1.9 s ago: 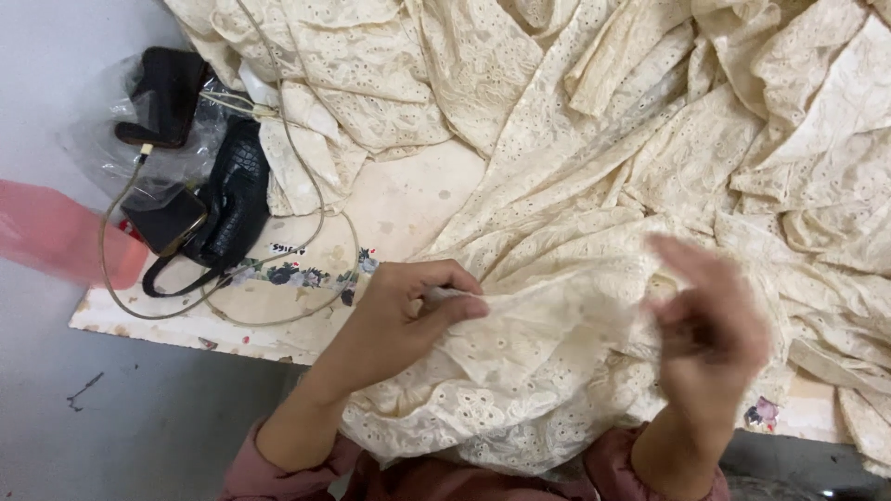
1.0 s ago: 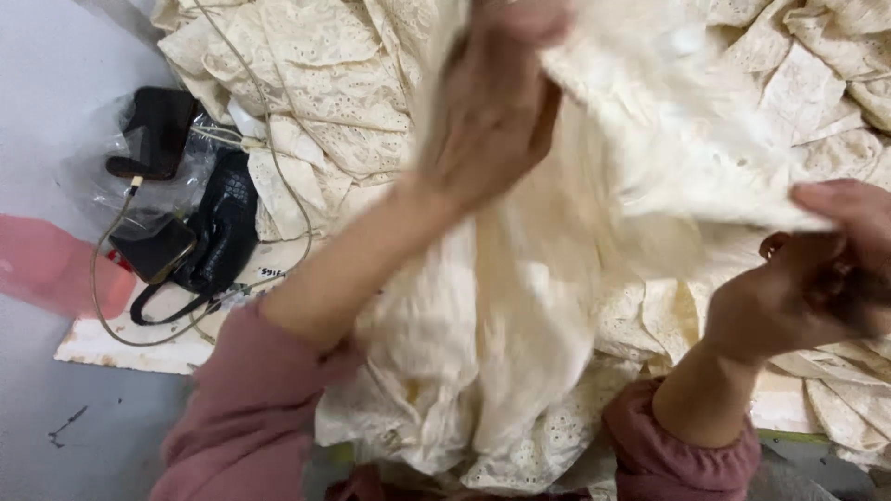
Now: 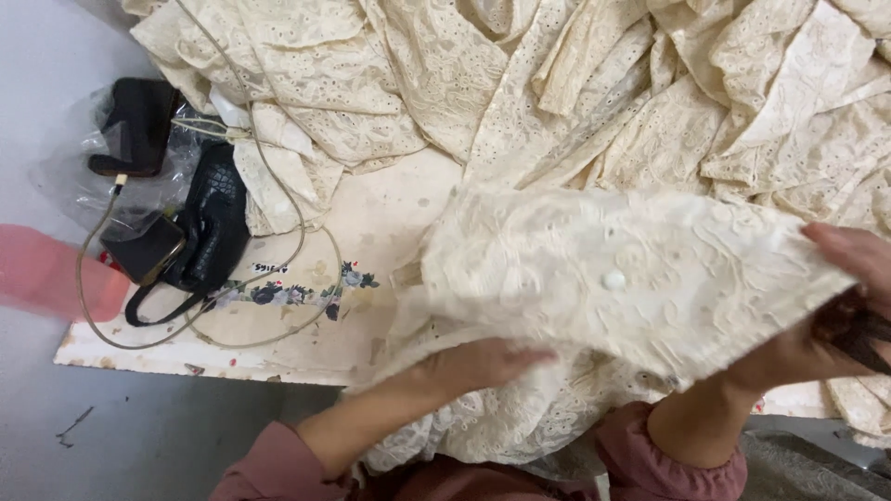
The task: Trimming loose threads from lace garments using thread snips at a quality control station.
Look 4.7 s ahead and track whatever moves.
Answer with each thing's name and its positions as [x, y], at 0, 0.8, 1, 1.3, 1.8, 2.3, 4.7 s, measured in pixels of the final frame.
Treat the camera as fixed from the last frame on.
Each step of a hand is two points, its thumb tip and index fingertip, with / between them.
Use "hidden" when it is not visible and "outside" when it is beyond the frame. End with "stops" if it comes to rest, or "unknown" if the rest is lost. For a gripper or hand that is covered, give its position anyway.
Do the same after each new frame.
cream lace garment: [571, 306] [559, 189] [462, 232] [466, 307] [475, 324] [498, 308] [534, 254]
dark thread snips: [860, 331] [886, 392] [781, 354] [663, 312] [532, 264] [664, 456] hidden
left hand: [567, 351]/[576, 334] [361, 287]/[377, 280] [326, 319]/[345, 304] [296, 375]/[315, 356] [421, 265]/[365, 228] [382, 270]/[393, 233] [454, 316]/[430, 154]
right hand: [813, 255]/[817, 246] [817, 384]/[820, 383] [570, 388]/[548, 363] [492, 379]/[456, 371] [517, 264]/[519, 257] [590, 433]/[592, 403] outside/[876, 308]

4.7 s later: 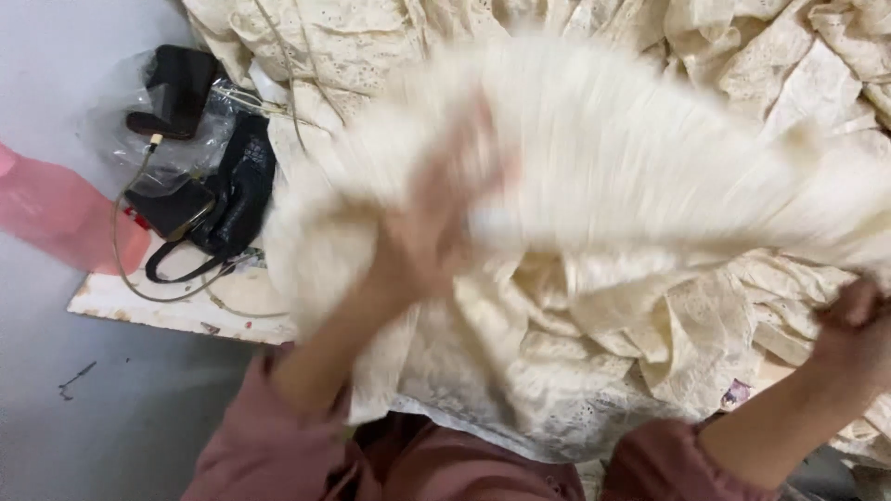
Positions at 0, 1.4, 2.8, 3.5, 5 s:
cream lace garment: [557, 250] [543, 255] [561, 322] [558, 338] hidden
dark thread snips: hidden hidden [622, 383] [792, 409] [626, 282]
left hand: [498, 288]/[484, 141] [404, 183]/[378, 158] [485, 342]/[499, 321] [442, 316]/[484, 296] [570, 365]/[588, 340]

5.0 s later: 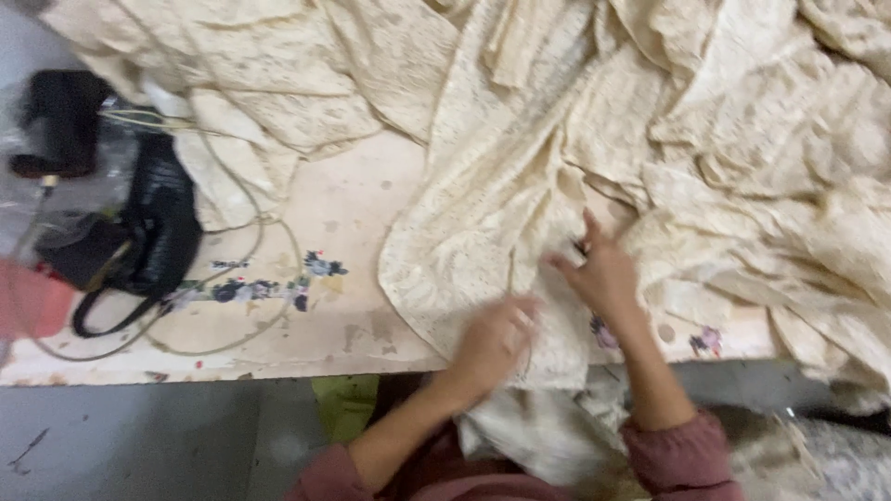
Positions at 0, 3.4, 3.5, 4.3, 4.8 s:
cream lace garment: [494, 237] [358, 273] [309, 287] [364, 238] [498, 184]
dark thread snips: [583, 248] [476, 289] [498, 287] [571, 277] [712, 101]
left hand: [534, 345]/[550, 315] outside/[285, 423] [291, 404]/[327, 295] [333, 113]/outside [427, 144]/[427, 83]
right hand: [554, 249]/[573, 222] [460, 311]/[465, 284] [463, 300]/[463, 273] [478, 316]/[473, 280] [649, 76]/[684, 68]

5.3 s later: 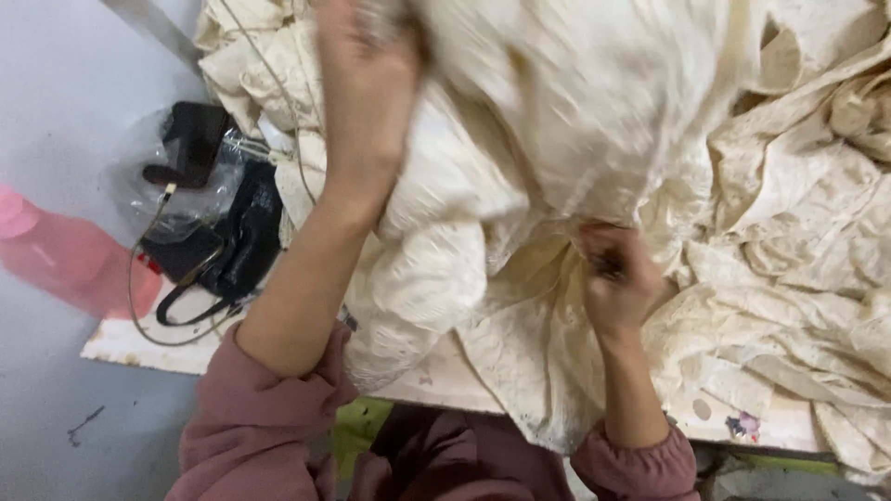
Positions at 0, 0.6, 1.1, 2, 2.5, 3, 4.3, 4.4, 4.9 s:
cream lace garment: [515, 181] [472, 231] [485, 256] [506, 277] [504, 277] [534, 289] [546, 290] [548, 290] [531, 295]
dark thread snips: [607, 260] [588, 286] [565, 292] [620, 389] [601, 413] [703, 396] [654, 444] [650, 448] [701, 388]
left hand: [456, 54]/outside [344, 129]/[261, 114] [462, 311]/[454, 286] [538, 404]/[531, 371] [558, 374]/[551, 360] [474, 325]/[470, 344] [558, 372]/[548, 347] [558, 373]/[549, 355] [567, 378]/[543, 344]
right hand: [595, 243]/[593, 233] [550, 282]/[558, 269] [555, 302]/[556, 277] [581, 361]/[574, 368] [558, 387]/[575, 358] [685, 353]/[680, 344] outside/[728, 408] [656, 458]/[663, 397] [646, 367]/[642, 362]

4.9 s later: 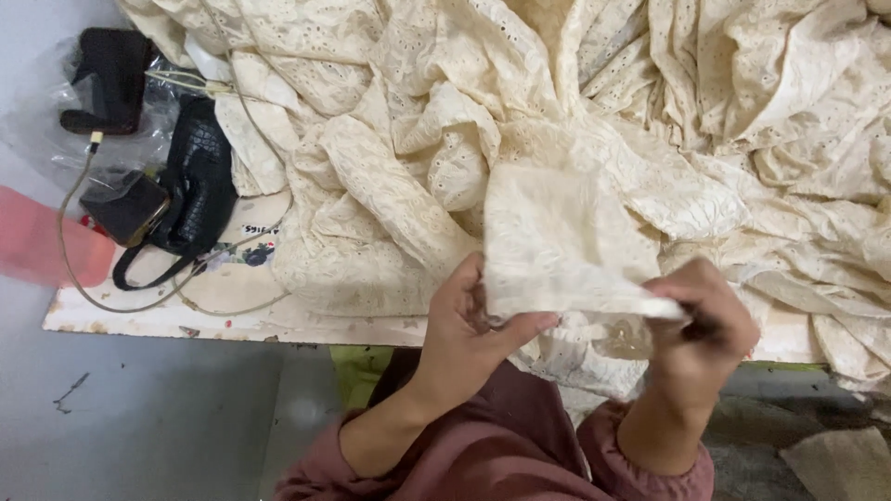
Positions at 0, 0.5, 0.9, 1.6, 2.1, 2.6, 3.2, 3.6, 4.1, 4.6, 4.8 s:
cream lace garment: [508, 230] [504, 214] [513, 217] [516, 219] [515, 217] [516, 213] stops
dark thread snips: [700, 323] [706, 290] [608, 327] [671, 327] [639, 343] [650, 337] [593, 311] [593, 313] [712, 409] [603, 329] [592, 325]
left hand: [548, 323]/[521, 287] [551, 318]/[546, 276] [558, 313]/[557, 270] [554, 302]/[549, 301] [570, 329]/[575, 313] [549, 321]/[554, 305] [535, 319]/[535, 305] [537, 321]/[537, 305] [547, 331]/[546, 311] [538, 323]/[540, 309] [541, 325]/[541, 312]
right hand: [639, 302]/[635, 297] [689, 300]/[702, 276] [591, 333]/[620, 319] [632, 307]/[627, 313] [594, 314]/[593, 301] [597, 321]/[596, 316] [581, 324]/[602, 300] [600, 321]/[608, 302] [694, 425]/[643, 396] [591, 341]/[615, 320] [588, 329]/[606, 316]

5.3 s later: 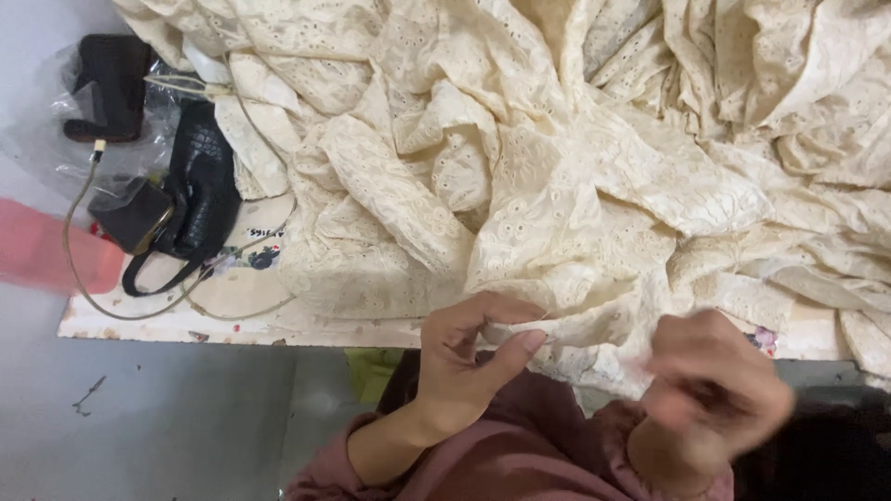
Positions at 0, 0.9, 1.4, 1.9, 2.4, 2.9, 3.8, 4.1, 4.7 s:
cream lace garment: [508, 216] [501, 218] [502, 216] [491, 218] [476, 210] [463, 219] stops
dark thread snips: [601, 335] [618, 332] [587, 326] [693, 363] [548, 395] [650, 452] [579, 317] [602, 310] [595, 299]
left hand: [538, 336]/[538, 324] [530, 330]/[531, 320] [533, 332]/[530, 326] [529, 338]/[526, 338] [504, 334]/[508, 340] [470, 313]/[494, 305] [440, 297]/[440, 292] [467, 317]/[466, 305] [462, 344]/[407, 271]
right hand: [640, 385]/[639, 364] [607, 349]/[624, 321] [592, 335]/[604, 320] [608, 354]/[616, 355] [535, 337]/[525, 335] [590, 407]/[617, 416] [526, 299]/[528, 286] [542, 298]/[547, 320] [537, 287]/[547, 319]

